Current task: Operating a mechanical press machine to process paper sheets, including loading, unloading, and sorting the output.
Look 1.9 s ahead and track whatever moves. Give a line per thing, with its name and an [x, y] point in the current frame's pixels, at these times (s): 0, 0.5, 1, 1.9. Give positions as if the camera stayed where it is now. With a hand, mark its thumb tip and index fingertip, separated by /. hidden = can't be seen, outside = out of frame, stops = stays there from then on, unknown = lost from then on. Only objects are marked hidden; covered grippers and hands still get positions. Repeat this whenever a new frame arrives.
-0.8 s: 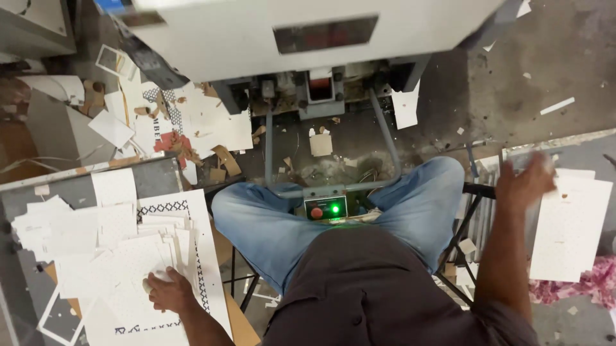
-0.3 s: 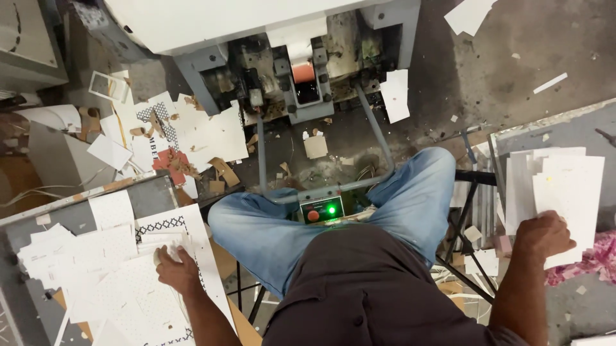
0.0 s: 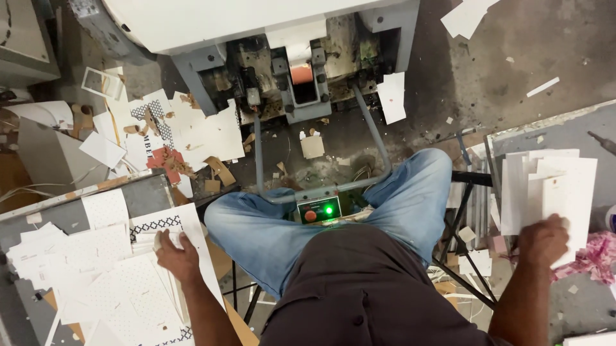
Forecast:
white dotted paper sheet with gold emblem: [566, 213] [580, 104] [362, 85] [324, 97]
white pressed paper sheet: hidden hidden [325, 108] [182, 218]
left hand: [183, 234]/[166, 230] [280, 135]/[281, 114] [347, 149]/[335, 116] [168, 249]/[168, 228]
right hand: [548, 221]/[545, 231] [579, 139]/[576, 123] [376, 106]/[361, 90] [323, 126]/[318, 103]

